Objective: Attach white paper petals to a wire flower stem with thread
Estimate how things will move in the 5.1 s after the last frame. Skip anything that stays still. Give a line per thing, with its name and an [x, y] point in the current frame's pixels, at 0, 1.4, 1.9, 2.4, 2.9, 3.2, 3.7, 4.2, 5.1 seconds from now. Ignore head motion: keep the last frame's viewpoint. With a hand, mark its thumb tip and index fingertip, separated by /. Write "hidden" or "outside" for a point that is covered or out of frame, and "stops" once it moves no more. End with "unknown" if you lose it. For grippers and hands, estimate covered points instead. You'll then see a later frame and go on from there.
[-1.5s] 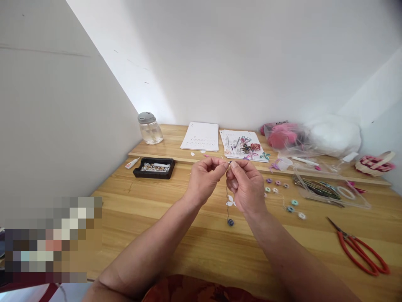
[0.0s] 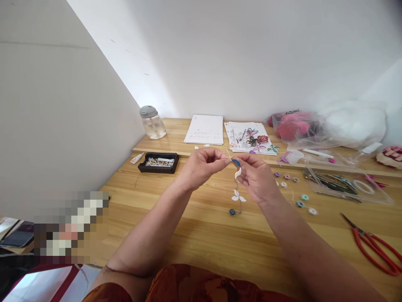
wire stem with paper petals and blue thread: [236, 164] [234, 163] [238, 168] [233, 156] [225, 152] [240, 169] [228, 151] [228, 161] [221, 150]
left hand: [234, 161]/[227, 165] [231, 160]/[226, 163] [235, 165]/[228, 169] [229, 153]/[224, 157] [217, 153]/[220, 154] [232, 167]/[231, 169] [222, 151]/[220, 152] [224, 159]/[222, 161] [216, 150]/[215, 151]
right hand: [233, 157]/[236, 158] [239, 159]/[238, 158] [238, 157]/[238, 158] [229, 161]/[231, 164] [219, 169]/[221, 176] [243, 156]/[244, 161] [221, 166]/[228, 171] [233, 163]/[234, 163] [218, 169]/[222, 174]

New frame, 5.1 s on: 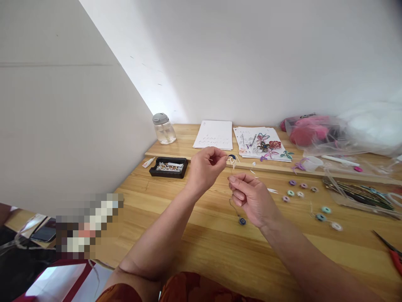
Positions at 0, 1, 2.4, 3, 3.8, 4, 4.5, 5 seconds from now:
wire stem with paper petals and blue thread: [232, 158] [237, 160] [239, 165] [249, 173] [251, 183] [251, 178] [241, 162] [246, 180]
left hand: [226, 158]/[226, 159] [230, 159]/[229, 161] [231, 162]/[233, 165] [242, 168]/[241, 171] [243, 175]/[245, 180] [244, 171]/[243, 174] [232, 160]/[234, 162] [239, 172]/[241, 178]
right hand: [229, 177]/[233, 183] [232, 177]/[235, 181] [230, 180]/[236, 187] [242, 172]/[246, 173] [251, 165]/[257, 171] [246, 167]/[251, 172] [230, 179]/[231, 182] [249, 167]/[254, 175]

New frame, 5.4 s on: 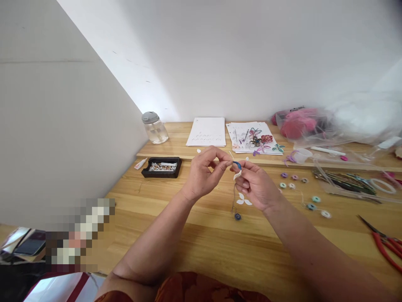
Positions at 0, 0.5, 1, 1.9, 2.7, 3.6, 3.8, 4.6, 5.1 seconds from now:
wire stem with paper petals and blue thread: [237, 165] [235, 163] [239, 167] [260, 199] [253, 199] [256, 199] [256, 198] [250, 201] [251, 201]
left hand: [230, 163]/[229, 164] [234, 160]/[228, 161] [238, 166]/[233, 167] [266, 205]/[256, 198] [255, 201]/[251, 202] [255, 201]/[251, 199] [256, 202]/[253, 200] [247, 197]/[246, 199] [253, 198]/[247, 199]
right hand: [232, 168]/[236, 171] [227, 174]/[227, 174] [239, 170]/[240, 168] [261, 196]/[261, 199] [258, 198]/[256, 200] [256, 197]/[259, 199] [256, 195]/[259, 197] [253, 203]/[252, 204] [253, 205]/[254, 204]

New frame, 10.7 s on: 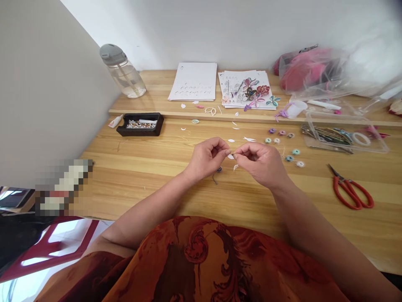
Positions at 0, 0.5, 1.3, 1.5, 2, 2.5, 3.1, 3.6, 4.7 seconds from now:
right hand: [236, 156]/[234, 157] [237, 150]/[240, 152] [239, 153]/[236, 153] [239, 156]/[235, 155] [236, 153]/[237, 154] [238, 149]/[240, 150] [239, 155]/[235, 156] [238, 155]/[238, 157] [235, 162]/[237, 164]

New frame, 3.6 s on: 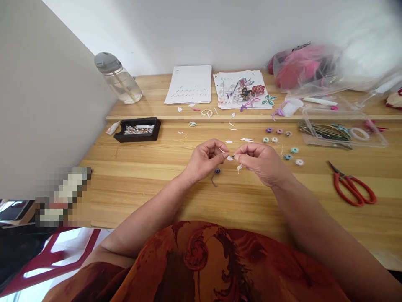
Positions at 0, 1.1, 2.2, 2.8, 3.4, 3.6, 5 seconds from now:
wire stem with paper petals and blue thread: [232, 156] [232, 161] [232, 163] [230, 148] stops
left hand: [232, 154]/[227, 153] [231, 160]/[228, 162] [231, 166]/[228, 167] [225, 152]/[223, 154] [229, 155]/[226, 157] stops
right hand: [235, 157]/[235, 159] [232, 164]/[235, 165] [233, 164]/[235, 166] [233, 151]/[238, 156] [232, 150]/[237, 152] [231, 150]/[237, 152] [232, 150]/[231, 145]

